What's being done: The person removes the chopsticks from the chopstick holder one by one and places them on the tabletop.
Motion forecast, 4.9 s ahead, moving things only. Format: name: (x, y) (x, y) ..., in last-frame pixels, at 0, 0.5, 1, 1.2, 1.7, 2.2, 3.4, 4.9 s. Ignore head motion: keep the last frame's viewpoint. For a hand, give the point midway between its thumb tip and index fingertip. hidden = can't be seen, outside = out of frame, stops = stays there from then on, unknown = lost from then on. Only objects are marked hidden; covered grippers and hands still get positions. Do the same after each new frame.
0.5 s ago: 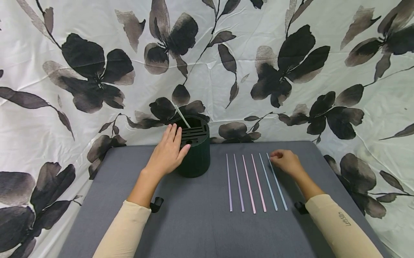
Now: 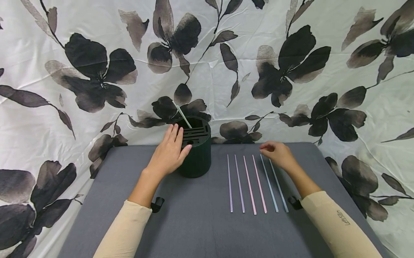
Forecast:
pale green chopstick: (182, 114) (182, 114) (182, 114) (182, 114) (182, 114) (182, 114) (189, 108) (245, 102)
right hand: (265, 149) (246, 137) (228, 127) (219, 120) (198, 117) (190, 118) (193, 107) (255, 91)

